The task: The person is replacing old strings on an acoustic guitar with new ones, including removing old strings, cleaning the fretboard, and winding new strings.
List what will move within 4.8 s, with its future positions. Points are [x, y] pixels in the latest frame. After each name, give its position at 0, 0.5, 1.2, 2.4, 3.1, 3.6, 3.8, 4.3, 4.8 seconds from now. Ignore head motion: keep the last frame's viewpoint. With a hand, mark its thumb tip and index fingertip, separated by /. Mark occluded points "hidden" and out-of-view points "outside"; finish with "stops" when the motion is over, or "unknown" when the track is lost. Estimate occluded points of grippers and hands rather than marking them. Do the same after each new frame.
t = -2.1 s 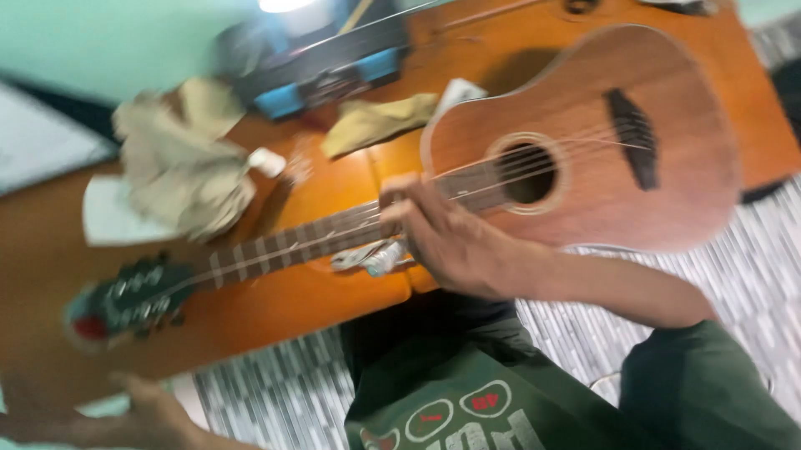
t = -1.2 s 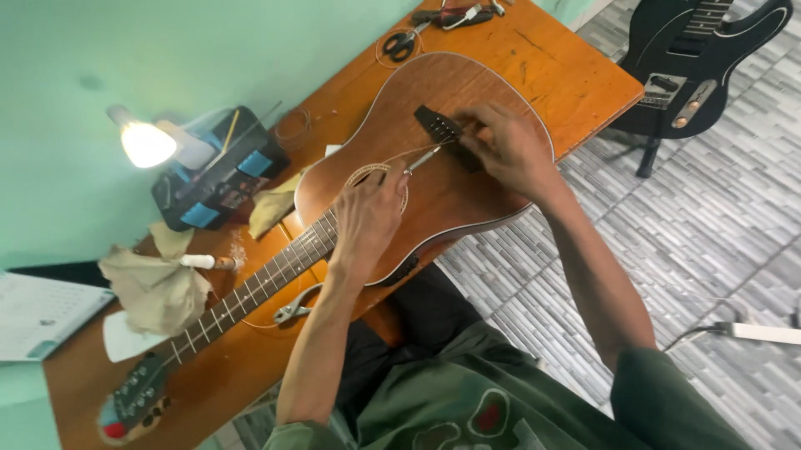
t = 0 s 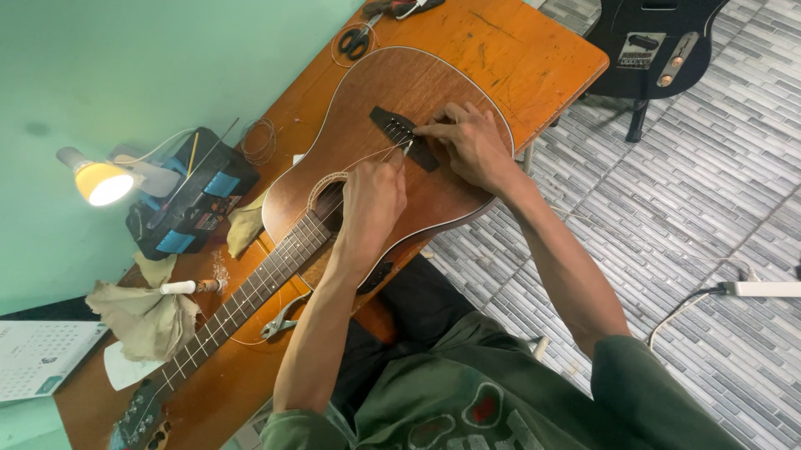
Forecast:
clear-handled screwdriver: [405, 150] [408, 152] [406, 157] [240, 302] [263, 320] [262, 343] [277, 345] [276, 338] [245, 359]
bronze guitar string: [370, 155] [370, 155] [370, 155] [426, 102] [367, 198] [347, 196] [416, 128] [439, 117] [281, 173]
left hand: [397, 171]/[402, 158] [405, 163]/[413, 149] [404, 170]/[410, 157] [251, 320]/[235, 306] [277, 331]/[259, 324] [275, 348]/[276, 339] [283, 354]/[274, 340] [290, 342]/[285, 335] [186, 281]/[218, 225]
right hand: [443, 138]/[418, 136] [445, 145]/[419, 141] [447, 145]/[419, 142] [429, 98]/[423, 98] [195, 162]/[193, 156] [238, 153]/[223, 144] [359, 116]/[341, 107] [430, 116]/[422, 117] [209, 173]/[216, 180]

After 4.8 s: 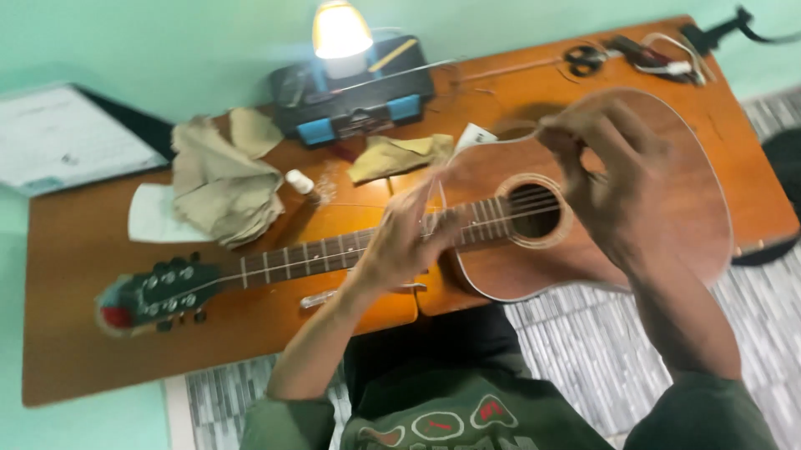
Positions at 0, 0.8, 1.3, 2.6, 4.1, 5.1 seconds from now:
bronze guitar string: [488, 140] [379, 171] [371, 155] [387, 165] [394, 168] [383, 174]
left hand: [463, 213]/[458, 162] [370, 146]/[394, 160] [365, 131]/[378, 150] [373, 138]/[384, 146] [373, 138]/[383, 152] [373, 145]/[390, 143]
right hand: [544, 120]/[547, 132] [376, 160]/[371, 150] [371, 128]/[364, 84] [398, 146]/[386, 143] [392, 151]/[381, 126] [400, 126]/[391, 134]

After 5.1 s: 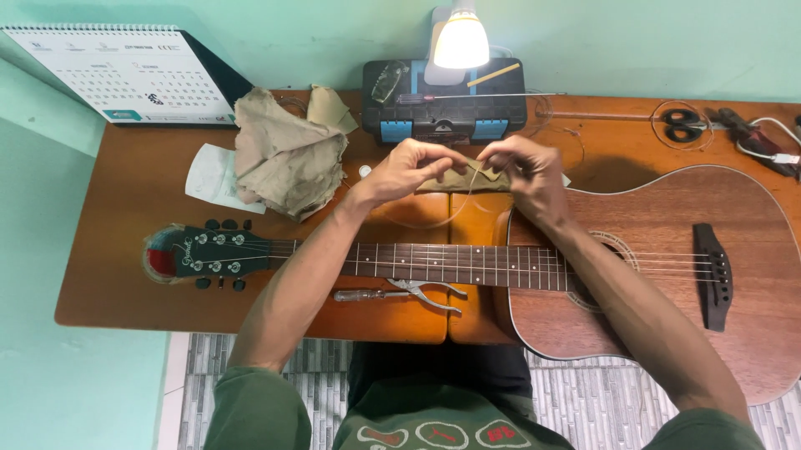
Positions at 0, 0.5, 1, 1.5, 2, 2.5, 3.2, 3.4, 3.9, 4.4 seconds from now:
bronze guitar string: [461, 198] [471, 129] [463, 120] [443, 110] [440, 107] [409, 95] [468, 179] [456, 172] stops
left hand: [455, 164]/[472, 167] [449, 140]/[468, 154] [428, 121]/[452, 135] [413, 107]/[436, 119] [412, 109]/[435, 120] [376, 96]/[397, 107] [437, 179]/[483, 164] [435, 167]/[474, 123] [440, 144]/[456, 106] [452, 161]/[461, 165]
right hand: [487, 153]/[477, 158] [484, 160]/[501, 107] [475, 172]/[462, 169] [477, 166]/[470, 167] [485, 153]/[478, 150] [482, 158]/[475, 164] [495, 158]/[481, 139] [475, 167]/[467, 144] [476, 163]/[467, 145] [473, 177]/[462, 173]

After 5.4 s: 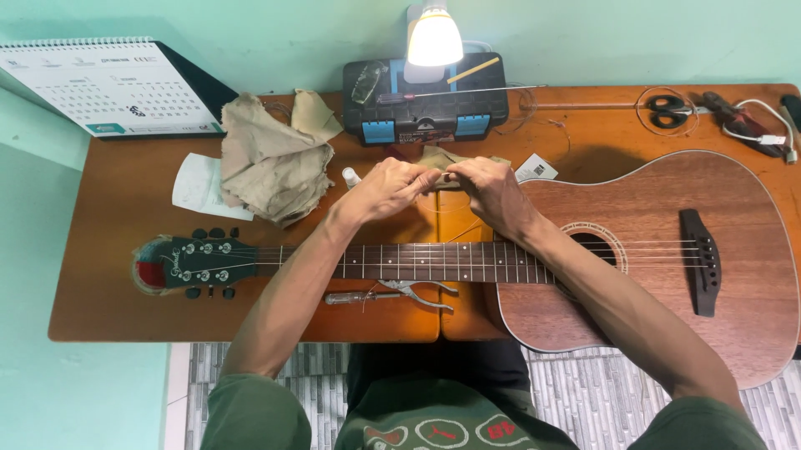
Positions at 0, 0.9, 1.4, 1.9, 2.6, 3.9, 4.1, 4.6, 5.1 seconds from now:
bronze guitar string: [447, 183] [442, 183] [449, 183] [468, 192] [483, 198] [459, 134] [456, 121] [458, 140] [443, 183]
left hand: [439, 173]/[421, 200] [435, 161]/[433, 195] [443, 158]/[424, 193] [433, 153]/[428, 185] [443, 165]/[436, 186] [422, 138]/[404, 163] [419, 138]/[407, 161] [427, 156]/[422, 176] [437, 158]/[434, 189]
right hand: [455, 177]/[446, 175] [446, 174]/[444, 142] [469, 173]/[455, 163] [521, 134]/[456, 136] [496, 137]/[446, 152] [496, 126]/[463, 152] [513, 121]/[482, 136] [571, 98]/[499, 99] [459, 179]/[458, 146]

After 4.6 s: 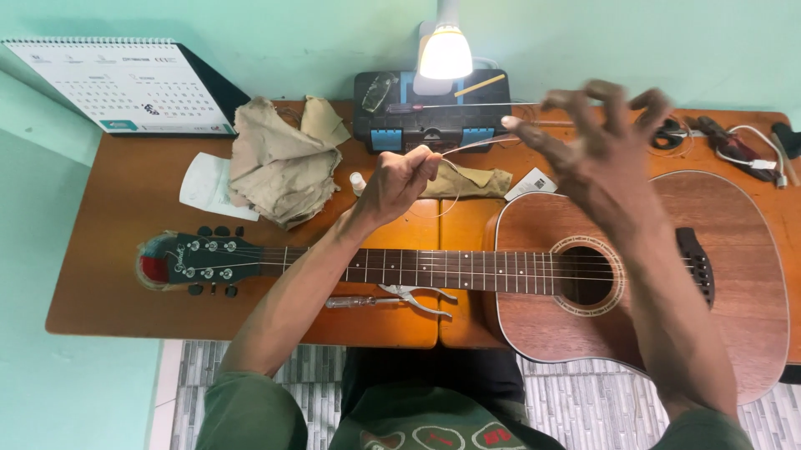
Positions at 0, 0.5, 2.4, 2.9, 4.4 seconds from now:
bronze guitar string: [466, 150] [449, 191] hidden [469, 140] [461, 133]
left hand: [436, 164]/[429, 184] [446, 167]/[440, 197] [477, 254]/[463, 222] [443, 95]/[467, 142] [436, 126]/[429, 170]
right hand: [576, 116]/[507, 113] [464, 188]/[465, 157] outside [506, 107]/[479, 94] [523, 112]/[503, 112]

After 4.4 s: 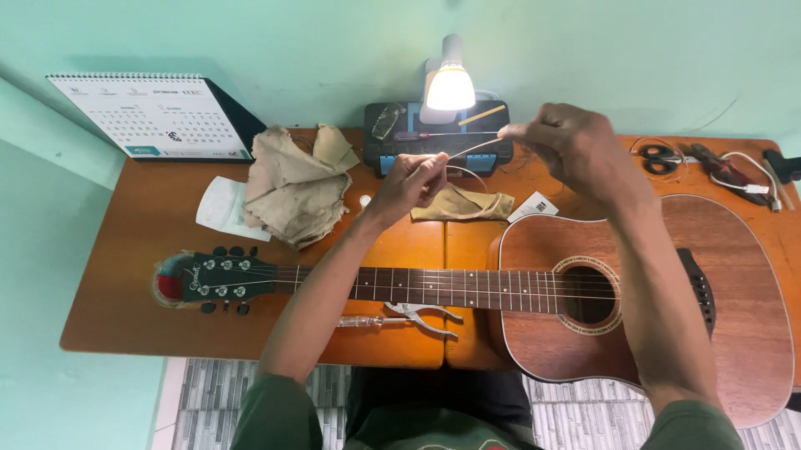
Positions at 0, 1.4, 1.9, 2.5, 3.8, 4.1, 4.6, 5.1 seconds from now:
bronze guitar string: [466, 160] [467, 178] [476, 190] [466, 193] [470, 194] [496, 188] [464, 158] [469, 175]
left hand: [442, 153]/[435, 193] [448, 156]/[452, 192] [472, 182]/[478, 175] [453, 167]/[461, 177] [452, 159]/[459, 171] [455, 161]/[463, 166] [449, 159]/[457, 159] [452, 161]/[464, 161]
right hand: [523, 141]/[504, 141] [476, 157]/[457, 136] [510, 124]/[457, 143] [456, 180]/[479, 146] [473, 205]/[464, 148] [549, 120]/[466, 153] [545, 102]/[486, 127] [488, 183]/[481, 147]

